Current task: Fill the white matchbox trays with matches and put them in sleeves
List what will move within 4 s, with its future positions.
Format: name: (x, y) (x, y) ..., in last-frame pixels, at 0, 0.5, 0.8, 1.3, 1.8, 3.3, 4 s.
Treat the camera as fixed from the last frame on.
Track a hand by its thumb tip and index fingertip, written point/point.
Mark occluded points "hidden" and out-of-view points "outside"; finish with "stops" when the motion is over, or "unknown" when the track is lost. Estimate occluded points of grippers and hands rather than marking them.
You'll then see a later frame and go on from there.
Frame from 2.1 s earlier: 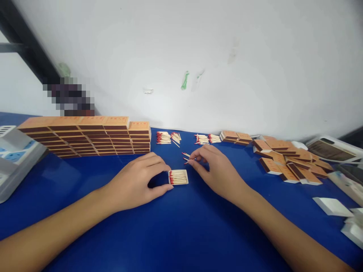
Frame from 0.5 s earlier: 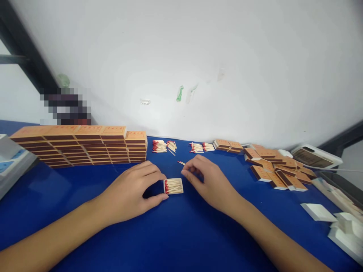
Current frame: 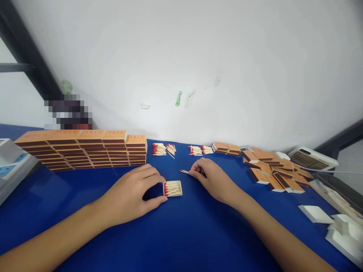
red-tipped match: (187, 172) (188, 172) (172, 185) hidden hidden hidden hidden
red-tipped match: (184, 172) (184, 172) (185, 172) (186, 174) (174, 188) hidden hidden
small bunch of matches: hidden hidden hidden hidden hidden (201, 153) (194, 167)
right hand: (191, 170)/(192, 174) (191, 169)/(193, 175) (177, 181)/(177, 186) (188, 173)/(190, 176) (177, 187)/(175, 189) (201, 157)/(199, 156) (198, 167)/(198, 170)

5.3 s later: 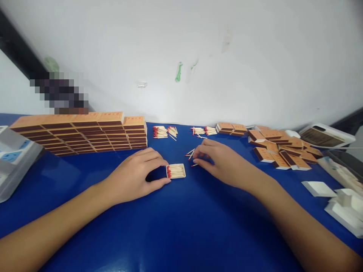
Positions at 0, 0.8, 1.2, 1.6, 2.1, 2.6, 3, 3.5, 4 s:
red-tipped match: (195, 165) (177, 170) (177, 171) hidden hidden hidden hidden hidden hidden
red-tipped match: hidden hidden hidden hidden (191, 156) (174, 172) hidden hidden hidden
red-tipped match: hidden hidden hidden hidden hidden hidden hidden (192, 157) (175, 172)
right hand: (196, 160)/(194, 162) (182, 171)/(181, 174) (183, 172)/(184, 176) (185, 165)/(184, 167) (197, 155)/(197, 159) (183, 171)/(181, 174) (182, 168)/(179, 171) (198, 156)/(200, 160) (185, 171)/(183, 174)

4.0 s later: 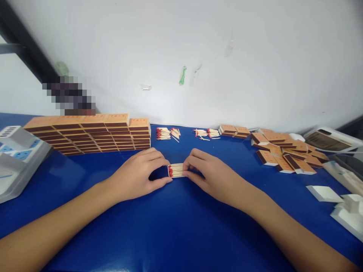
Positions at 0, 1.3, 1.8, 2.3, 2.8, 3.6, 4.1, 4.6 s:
red-tipped match: (205, 139) (205, 139) (206, 139) (178, 169) hidden hidden hidden hidden
right hand: (187, 170)/(185, 173) (183, 164)/(182, 167) (208, 140)/(211, 144) (183, 166)/(183, 170) (182, 167)/(177, 169) (183, 168)/(176, 168) (182, 169)/(173, 169) (186, 169)/(174, 169)

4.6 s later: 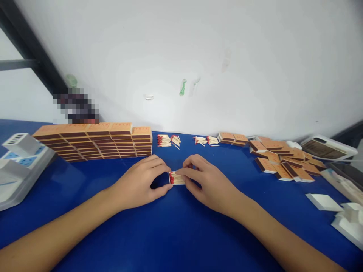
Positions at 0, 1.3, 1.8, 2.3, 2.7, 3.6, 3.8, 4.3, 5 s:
white matchbox tray filled with matches: (178, 178) (178, 178) (178, 178) (178, 178) (178, 178) (181, 179) (192, 167) (190, 167) (190, 163)
orange matchbox sleeve: (240, 138) (240, 138) (242, 136) (244, 134) (235, 134) (171, 167) (169, 165) (173, 169) (174, 166)
left hand: (171, 183)/(173, 176) (172, 185)/(175, 176) (173, 185)/(176, 176) (173, 186)/(177, 178) (172, 185)/(176, 177) (169, 175)/(168, 164) (167, 172)/(167, 159) (171, 178)/(172, 162) (172, 177)/(174, 162)
right hand: (187, 176)/(175, 176) (263, 135)/(264, 140) (240, 137)/(243, 138) (239, 137)/(239, 136) (235, 137)/(237, 132) (185, 189)/(183, 176) (195, 174)/(192, 165) (193, 173)/(187, 162) (191, 170)/(189, 160)

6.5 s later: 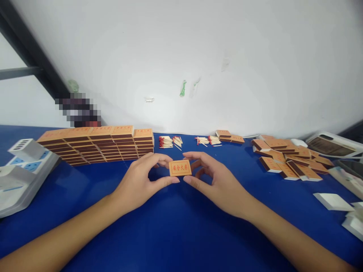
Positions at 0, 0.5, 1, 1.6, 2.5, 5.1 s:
orange matchbox sleeve: (180, 168) (151, 130) (142, 132) stops
white matchbox tray: (333, 202) (333, 202) (333, 202) (333, 202) (333, 202) (181, 186)
left hand: (177, 182)/(172, 164) (170, 172)/(170, 175) (168, 174)/(170, 176) (169, 176)/(169, 180) (171, 173)/(168, 179) (179, 196)/(176, 195)
right hand: (184, 180)/(181, 157) (154, 137)/(155, 126) (145, 139)/(145, 126) (232, 132)/(235, 136) unknown

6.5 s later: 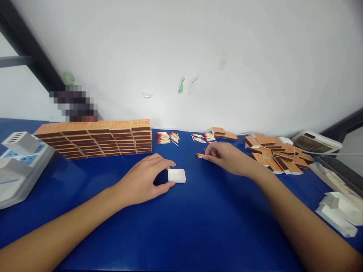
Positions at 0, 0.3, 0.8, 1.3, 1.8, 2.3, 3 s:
red-tipped match: hidden (197, 159) (179, 176) (180, 183) hidden hidden hidden
red-tipped match: hidden hidden hidden hidden hidden (199, 158) (180, 181)
left hand: (172, 182)/(177, 169) (173, 182)/(178, 167) (174, 185)/(181, 159) (175, 186)/(182, 161) (173, 179)/(178, 156) (173, 181)/(179, 157) (174, 186)/(182, 161)
right hand: (201, 155)/(209, 159) (200, 160)/(205, 165) (186, 177)/(185, 180) (188, 177)/(186, 181) (203, 160)/(212, 164) (202, 160)/(207, 164) (185, 178)/(187, 180)

